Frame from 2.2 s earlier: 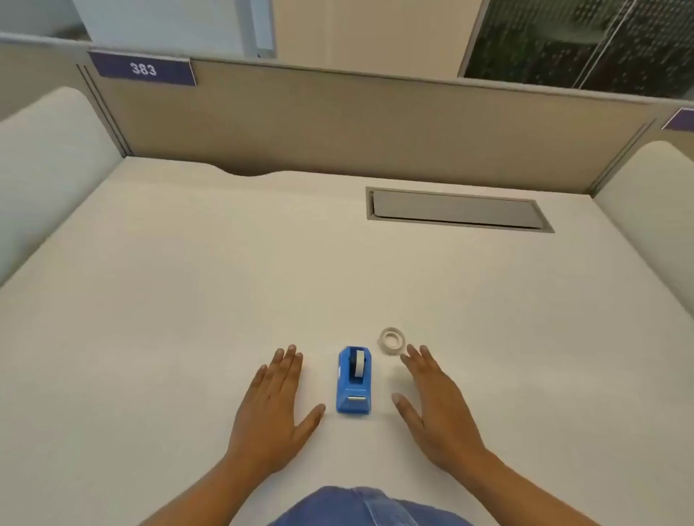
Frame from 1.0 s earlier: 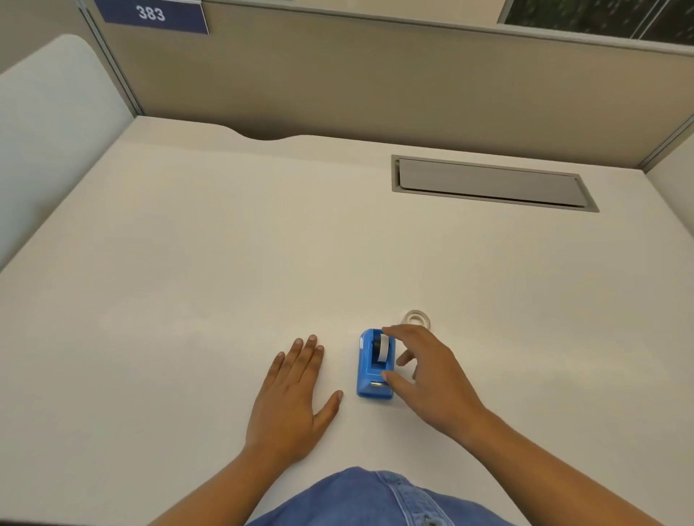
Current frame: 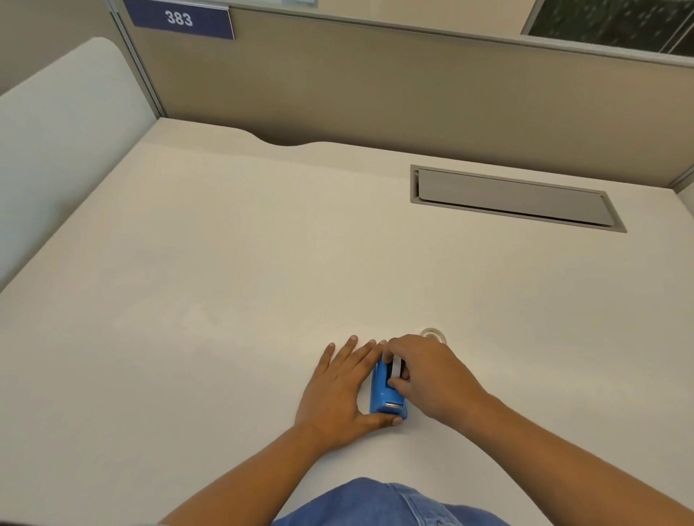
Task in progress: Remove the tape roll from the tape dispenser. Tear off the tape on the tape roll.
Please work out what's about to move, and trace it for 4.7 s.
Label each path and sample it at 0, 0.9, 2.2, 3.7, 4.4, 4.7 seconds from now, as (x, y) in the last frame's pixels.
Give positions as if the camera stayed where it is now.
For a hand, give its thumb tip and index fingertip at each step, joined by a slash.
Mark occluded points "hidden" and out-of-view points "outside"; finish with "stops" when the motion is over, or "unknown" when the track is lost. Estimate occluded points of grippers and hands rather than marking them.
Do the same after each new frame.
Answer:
white tape roll: (397, 368) (404, 365) (425, 404) (445, 416) (456, 406) (456, 413)
black spindle: (390, 370) (397, 367) (413, 399) (433, 417) (454, 415) (441, 395)
left hand: (404, 414)/(382, 338) (406, 413)/(384, 337) (430, 411)/(416, 373) (418, 400)/(426, 387) (442, 419)/(438, 400) (441, 413)/(458, 377)
right hand: (390, 375)/(384, 361) (398, 374)/(389, 361) (417, 419)/(411, 404) (438, 441)/(444, 403) (462, 423)/(445, 389) (462, 406)/(430, 373)

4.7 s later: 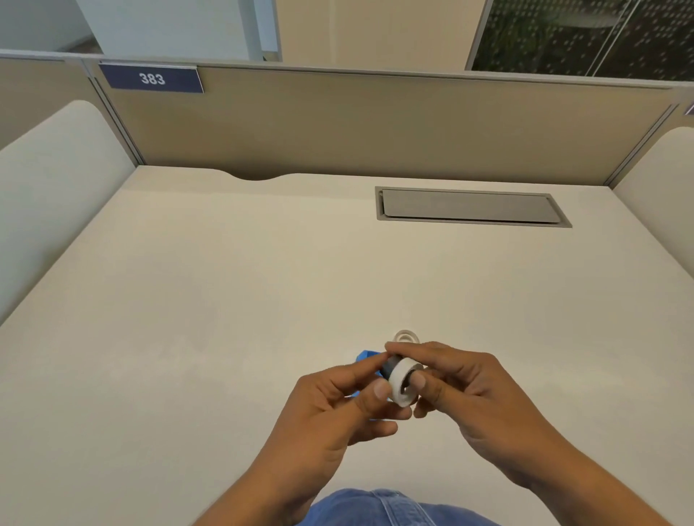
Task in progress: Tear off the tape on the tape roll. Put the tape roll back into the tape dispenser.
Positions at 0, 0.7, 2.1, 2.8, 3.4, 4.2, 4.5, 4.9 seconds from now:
white tape roll: (406, 382) (424, 382) (451, 356) (452, 348) stops
clear tape roll: (406, 338) (406, 338) (406, 338) (406, 338) (406, 342) (413, 364) (403, 374) (392, 379)
black spindle: (393, 369) (388, 375) (376, 337) (365, 332) (351, 333) (387, 369) (387, 376) (385, 378)
left hand: (391, 381)/(405, 351) (391, 386)/(390, 372) (376, 344)/(377, 339) (367, 343)/(363, 338) (355, 344)/(348, 321) (383, 391)/(385, 360) (385, 398)/(387, 369) (390, 401)/(387, 376)
right hand: (410, 375)/(382, 351) (412, 385)/(421, 366) (447, 362)/(453, 347) (441, 360)/(453, 328) (399, 352)/(395, 324) (411, 402)/(412, 340) (401, 407)/(396, 342) (388, 415)/(385, 348)

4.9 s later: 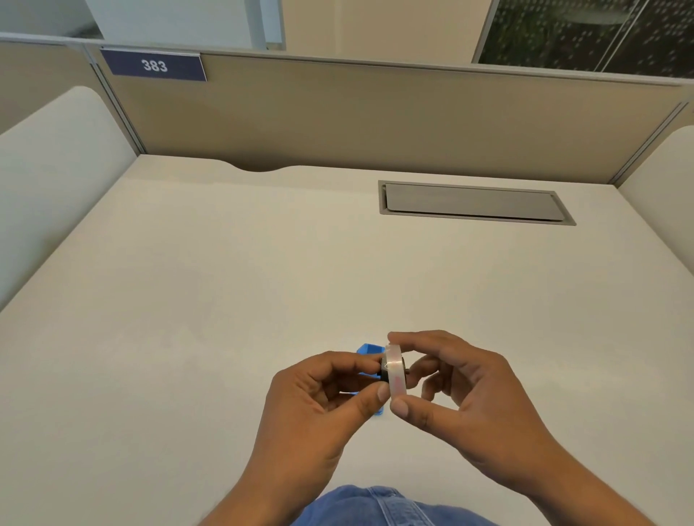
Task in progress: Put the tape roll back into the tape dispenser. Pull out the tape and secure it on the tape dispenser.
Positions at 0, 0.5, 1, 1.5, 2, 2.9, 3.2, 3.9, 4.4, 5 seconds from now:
clear tape roll: (395, 371) (389, 360) (381, 373) (383, 353) (370, 346) (373, 354) (373, 354) (376, 356) stops
black spindle: (387, 370) (382, 365) (375, 379) (375, 361) (376, 353) (375, 357) (376, 354) (381, 355) (382, 358) (375, 360)
left hand: (392, 394)/(389, 368) (378, 377)/(382, 361) (364, 379)/(372, 378) (364, 360)/(371, 356) (359, 351)/(363, 348) (361, 354)/(363, 343) (382, 409)/(359, 328) (384, 406)/(358, 339) stops
right hand: (390, 407)/(388, 340) (403, 376)/(397, 363) (390, 387)/(388, 380) (383, 361)/(382, 356) (384, 355)/(379, 343) (389, 364)/(387, 349) (374, 376)/(374, 331) (377, 365)/(367, 339) (375, 365)/(376, 345) (375, 366)/(372, 338)

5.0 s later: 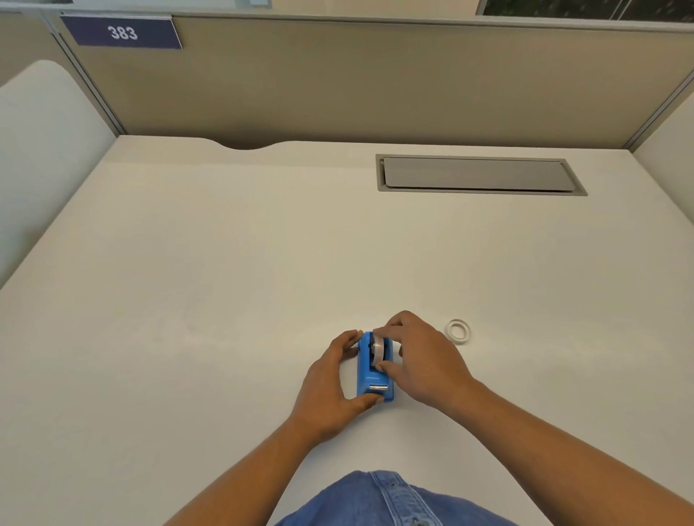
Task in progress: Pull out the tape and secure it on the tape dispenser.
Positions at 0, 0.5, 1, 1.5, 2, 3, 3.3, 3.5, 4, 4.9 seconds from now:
left hand: (387, 393)/(358, 329) (389, 393)/(361, 331) (387, 395)/(359, 332) (380, 377)/(363, 332) (373, 357)/(376, 339) (374, 336)/(380, 331) (371, 329)/(376, 326) (368, 323)/(371, 324) (376, 332)/(378, 331) (378, 410)/(362, 315)
right hand: (376, 356)/(372, 326) (376, 362)/(374, 329) (379, 363)/(375, 332) (380, 361)/(374, 332) (373, 360)/(370, 328) (375, 354)/(370, 332) (373, 358)/(371, 331) (373, 360)/(372, 329) (380, 350)/(380, 331) (383, 349)/(380, 350)

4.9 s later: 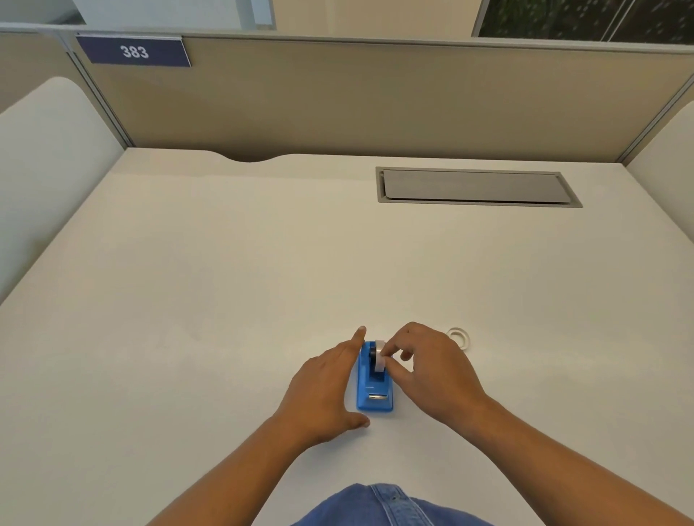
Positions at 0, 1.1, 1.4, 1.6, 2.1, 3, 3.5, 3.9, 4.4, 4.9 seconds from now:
blue tape dispenser: (375, 379) (375, 358) stops
clear tape roll: (380, 356) (381, 337) stops
left hand: (378, 417)/(363, 323) (380, 382)/(364, 316) (381, 384)/(366, 320) (380, 383)/(365, 320) (381, 381)/(366, 317) (382, 382)/(364, 317) (382, 381)/(364, 313) (375, 385)/(342, 319) (342, 371)/(336, 332) (343, 366)/(334, 332)
right hand: (383, 356)/(381, 356) (385, 406)/(386, 401) (383, 402)/(390, 400) (382, 399)/(391, 398) (385, 406)/(390, 398) (376, 377)/(400, 381) (373, 388)/(396, 377) (403, 387)/(410, 371) (408, 388)/(417, 343) (420, 381)/(420, 341)

